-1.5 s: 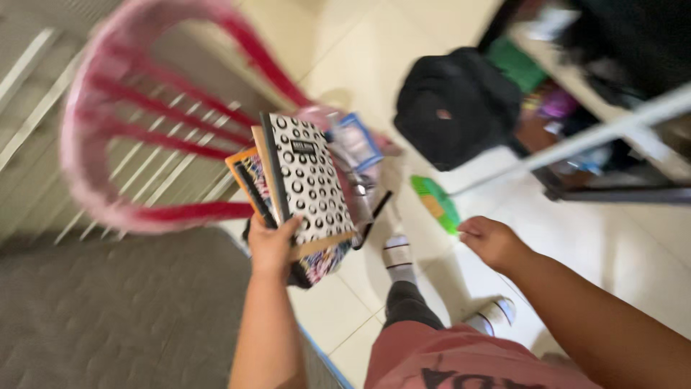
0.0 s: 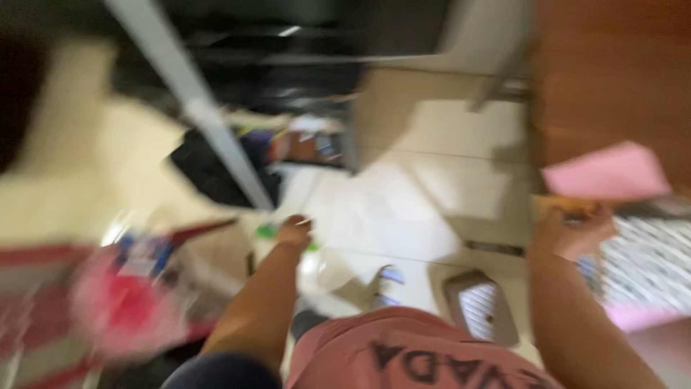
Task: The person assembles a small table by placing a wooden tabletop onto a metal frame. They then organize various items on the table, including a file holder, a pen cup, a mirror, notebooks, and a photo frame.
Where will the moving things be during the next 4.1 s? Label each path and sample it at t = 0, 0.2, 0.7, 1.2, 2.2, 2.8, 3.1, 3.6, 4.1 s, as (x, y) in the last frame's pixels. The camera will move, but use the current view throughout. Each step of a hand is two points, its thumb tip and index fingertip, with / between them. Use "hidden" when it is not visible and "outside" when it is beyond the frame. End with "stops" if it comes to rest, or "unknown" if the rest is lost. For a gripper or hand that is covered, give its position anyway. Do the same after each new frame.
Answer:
stack of notebooks: (639, 249) hidden hidden hidden hidden hidden hidden hidden outside
blue photo frame: (142, 256) (142, 256) (142, 256) (142, 256) (146, 235) (138, 237) (140, 234) (178, 212) (358, 171)
black scissors: (161, 269) (161, 269) (161, 269) (161, 269) (170, 256) (175, 264) (172, 265) (172, 279) (316, 245)
white marker with black cap: (132, 255) (132, 255) (132, 255) (132, 255) (134, 249) (140, 247) (132, 253) (142, 240) (310, 173)
metal ruler: (172, 248) (172, 248) (172, 248) (172, 248) (182, 248) (184, 259) (180, 263) (188, 268) (321, 211)
thin black paintbrush: hidden hidden (139, 276) (139, 276) (145, 254) hidden hidden hidden hidden
left hand: (312, 233)/(318, 217) (298, 246)/(292, 243) (193, 296)/(198, 299) (178, 269)/(179, 279) (175, 241)/(166, 258) (177, 251)/(174, 256) (170, 255)/(170, 256) (190, 249)/(189, 251) (343, 208)/(335, 197)
right hand: (558, 208)/(598, 198) (437, 181)/(444, 170) (248, 237)/(247, 231) (219, 236)/(221, 235) (200, 232)/(206, 222) (194, 237)/(194, 229) (193, 236)/(195, 231) (246, 223)/(246, 217) (383, 215)/(384, 195)

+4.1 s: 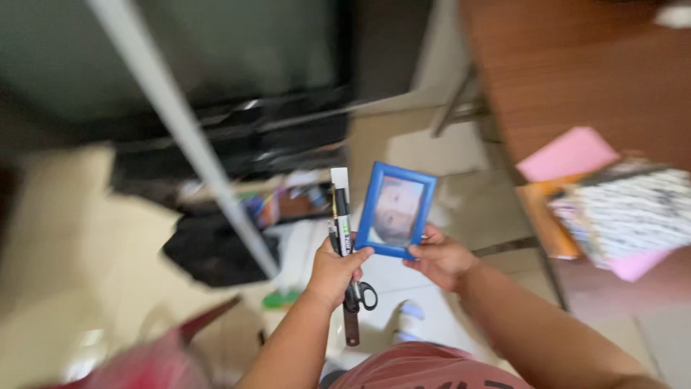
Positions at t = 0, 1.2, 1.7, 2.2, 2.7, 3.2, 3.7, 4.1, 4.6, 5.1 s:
blue photo frame: (396, 211) outside outside outside outside outside outside outside outside outside
black scissors: (361, 291) outside outside outside outside outside outside outside outside outside
white marker with black cap: (343, 220) outside outside outside outside outside outside outside stops
metal ruler: (347, 257) outside outside outside outside outside outside outside outside outside
left hand: (371, 250)/(359, 240) outside outside outside outside outside outside outside outside outside
right hand: (409, 249)/(405, 231) outside outside outside outside outside outside outside outside outside

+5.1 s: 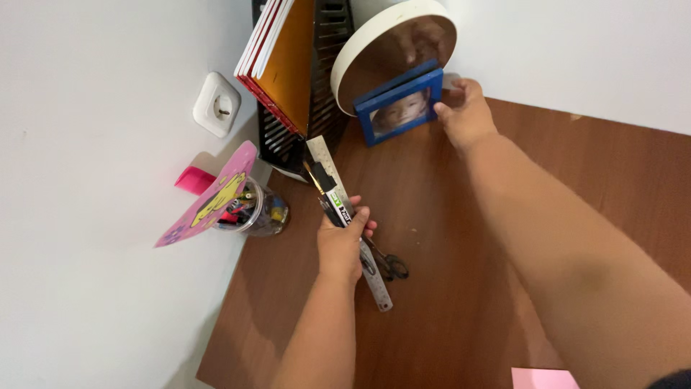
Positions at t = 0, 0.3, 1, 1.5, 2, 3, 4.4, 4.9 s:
blue photo frame: (401, 108) (378, 123) stops
black scissors: (385, 260) (401, 255) (402, 204) (319, 116) (278, 118) (228, 140) hidden hidden
white marker with black cap: (333, 194) (326, 210) (268, 283) (219, 286) (193, 294) (215, 275) (68, 232) (40, 244)
metal ruler: (350, 224) (360, 222) (347, 251) (323, 255) (321, 257) (327, 249) (323, 262) (324, 228)
thin black paintbrush: (325, 199) (330, 199) hidden hidden hidden (305, 212) (298, 233) (297, 206)
dark pen: (358, 252) (371, 250) (348, 257) (325, 261) (325, 267) (329, 265) (328, 271) (338, 242)
left hand: (366, 210)/(360, 199) (368, 201)/(363, 193) (330, 219)/(331, 214) (302, 228)/(303, 223) (303, 229)/(303, 222) (316, 222)/(322, 217) (303, 236)/(311, 228) (302, 207)/(308, 200)
right hand: (438, 110)/(455, 85) (429, 187)/(426, 187) (419, 210)/(415, 196) (325, 111)/(309, 113) (282, 115)/(257, 106) (313, 214)/(320, 207) (274, 136)/(265, 136) (336, 249)/(337, 232)

